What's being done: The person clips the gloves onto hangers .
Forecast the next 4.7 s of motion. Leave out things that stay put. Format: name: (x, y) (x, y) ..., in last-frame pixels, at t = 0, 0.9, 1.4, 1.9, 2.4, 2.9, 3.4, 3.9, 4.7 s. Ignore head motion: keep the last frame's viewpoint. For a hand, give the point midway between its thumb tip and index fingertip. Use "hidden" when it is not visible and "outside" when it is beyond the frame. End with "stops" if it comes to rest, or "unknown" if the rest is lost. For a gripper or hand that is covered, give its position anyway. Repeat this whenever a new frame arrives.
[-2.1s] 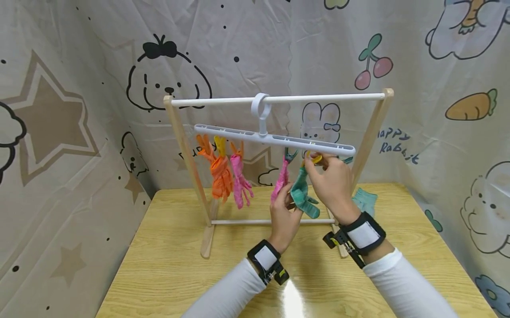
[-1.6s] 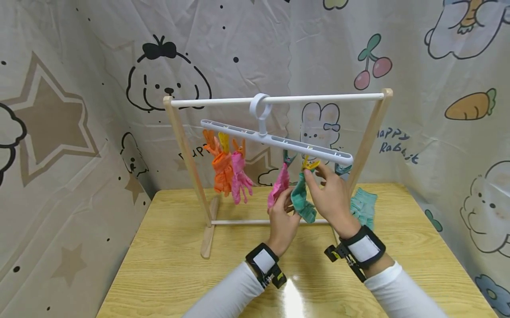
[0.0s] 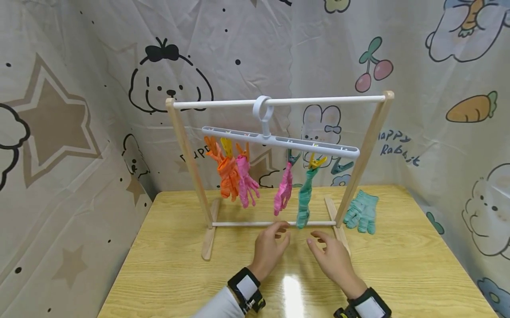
teal glove: (363, 212) (363, 212) (363, 212) (363, 212) (363, 212) (361, 207) (362, 214) (363, 216) (362, 226)
left hand: (283, 227) (288, 238) (294, 243) (298, 247) (299, 249) stops
right hand: (301, 232) (309, 240) (317, 235) (335, 222) (342, 215) (345, 217) (351, 227) (352, 230) (356, 238)

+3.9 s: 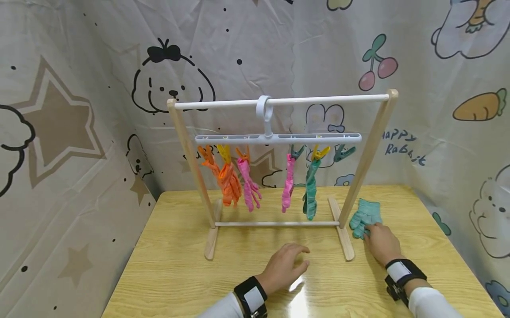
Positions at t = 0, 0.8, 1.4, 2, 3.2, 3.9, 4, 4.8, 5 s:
teal glove: (366, 217) (365, 227) (364, 236) (364, 237) (354, 228) (346, 223) (346, 223) (340, 218) (340, 218)
left hand: (302, 252) (303, 253) (302, 254) (301, 252) (306, 239) (316, 220) (317, 218) (324, 188) (326, 182)
right hand: (356, 230) (359, 238) (361, 247) (361, 244) (354, 233) (345, 231) (345, 231) (341, 227) (340, 226)

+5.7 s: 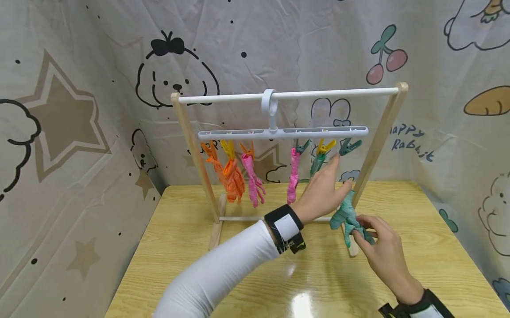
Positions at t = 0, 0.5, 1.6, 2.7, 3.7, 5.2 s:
teal glove: (347, 217) (347, 217) (347, 214) (347, 214) (347, 216) (355, 203)
left hand: (336, 165) (339, 154) (350, 150) (352, 161) (350, 164) (341, 164)
right hand: (345, 222) (345, 223) (345, 220) (345, 221) (345, 222) (351, 213)

